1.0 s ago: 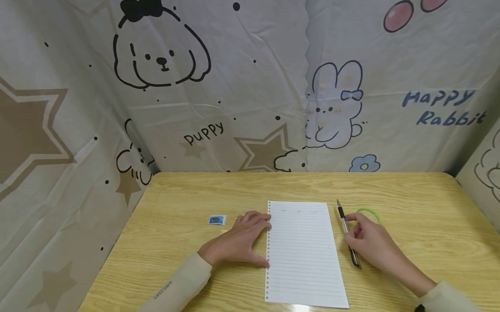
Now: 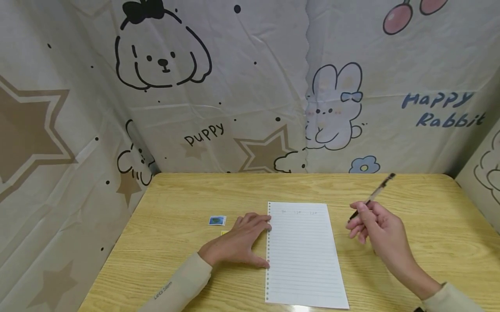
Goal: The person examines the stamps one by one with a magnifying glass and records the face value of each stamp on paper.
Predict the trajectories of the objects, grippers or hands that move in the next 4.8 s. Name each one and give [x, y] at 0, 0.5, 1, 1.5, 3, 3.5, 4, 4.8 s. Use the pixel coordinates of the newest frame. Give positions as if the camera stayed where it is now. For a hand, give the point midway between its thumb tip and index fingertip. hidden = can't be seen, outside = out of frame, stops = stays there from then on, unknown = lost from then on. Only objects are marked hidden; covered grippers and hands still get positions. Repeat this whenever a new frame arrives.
black and clear pen: [371, 198] [392, 215] [365, 211] [335, 209] [308, 208] stops
right hand: [351, 205] [354, 210] [332, 208] [308, 208] [289, 211] stops

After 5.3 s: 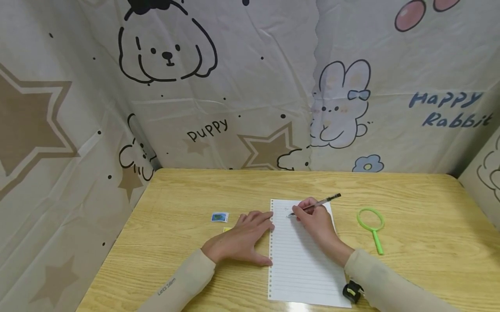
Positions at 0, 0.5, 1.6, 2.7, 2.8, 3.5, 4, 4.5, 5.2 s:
black and clear pen: [314, 205] [312, 205] [316, 208] [345, 212] [347, 213] [352, 219] [357, 222] [358, 224] [356, 226]
right hand: [294, 207] [295, 204] [306, 202] [336, 205] [336, 205] [340, 213] [342, 217] [342, 221] [340, 229]

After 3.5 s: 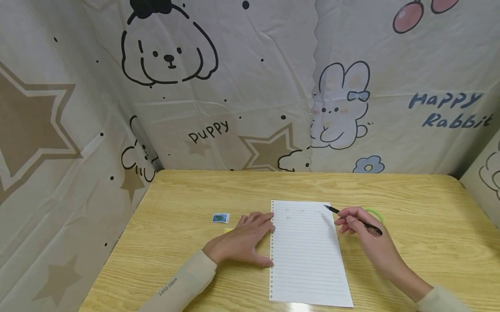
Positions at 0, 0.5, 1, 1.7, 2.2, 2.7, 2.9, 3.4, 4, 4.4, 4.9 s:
black and clear pen: [352, 219] [358, 222] [359, 225] [357, 227] [353, 228] [352, 231] stops
left hand: [272, 246] [272, 245] [272, 246] [272, 245] [272, 246] [272, 246] [273, 246] [273, 246] [273, 246] [272, 243] [268, 225]
right hand: [340, 213] [342, 218] [343, 222] [341, 230] [337, 236] [337, 237] [338, 237] [338, 236] [338, 234] [343, 227] [362, 224]

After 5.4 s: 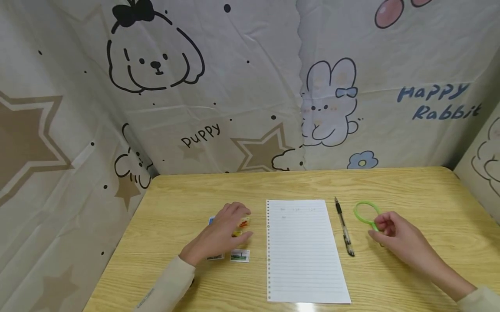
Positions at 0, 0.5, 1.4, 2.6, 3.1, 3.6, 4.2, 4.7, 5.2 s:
green magnifying glass: [372, 224] [373, 223] [373, 223] [345, 209] [318, 202] [289, 208] [257, 211] [240, 220] [230, 227]
left hand: [251, 223] [241, 223] [220, 217] stops
right hand: [368, 223] [372, 229] [373, 230] [349, 216] [325, 210] [299, 215] [271, 217] [256, 224] [246, 229]

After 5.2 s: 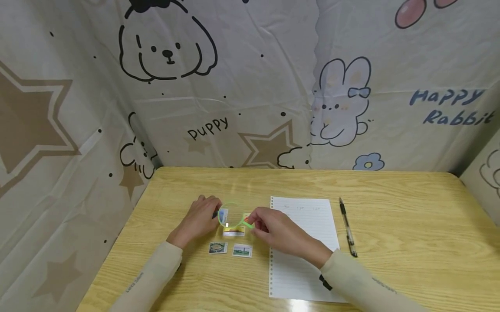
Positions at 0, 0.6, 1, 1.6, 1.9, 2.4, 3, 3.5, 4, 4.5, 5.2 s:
green magnifying glass: [241, 222] [238, 227] [237, 227] [238, 226] [240, 222] [249, 211] [280, 202] [294, 201] [312, 202] [326, 204] [347, 210]
left hand: [221, 212] [222, 213] [222, 212] [221, 212] [221, 212] [223, 213] [223, 213] [225, 214] [234, 217] [255, 235] [269, 247]
right hand: [251, 225] [248, 230] [247, 231] [247, 230] [248, 228] [257, 219] [282, 212] [295, 211] [311, 211] [323, 214] [344, 219]

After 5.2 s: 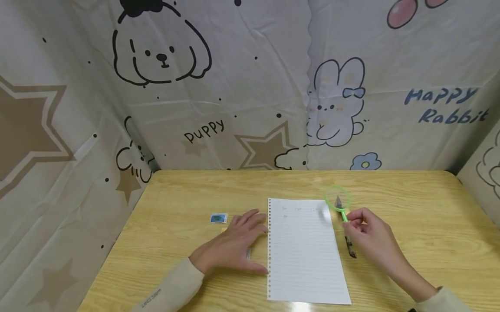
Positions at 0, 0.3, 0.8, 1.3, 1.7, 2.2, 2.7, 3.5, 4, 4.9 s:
black and clear pen: [348, 237] [348, 237] [348, 237] [348, 237] [348, 237] [348, 237] [348, 237] [348, 237] [346, 228] [349, 218]
green magnifying glass: [342, 211] [349, 212] [362, 220] [374, 228] [376, 229] [375, 229] [375, 219] stops
right hand: [341, 220] [348, 221] [358, 226] [369, 232] [372, 234] [372, 236] [375, 224] [349, 219] [342, 220] [339, 206]

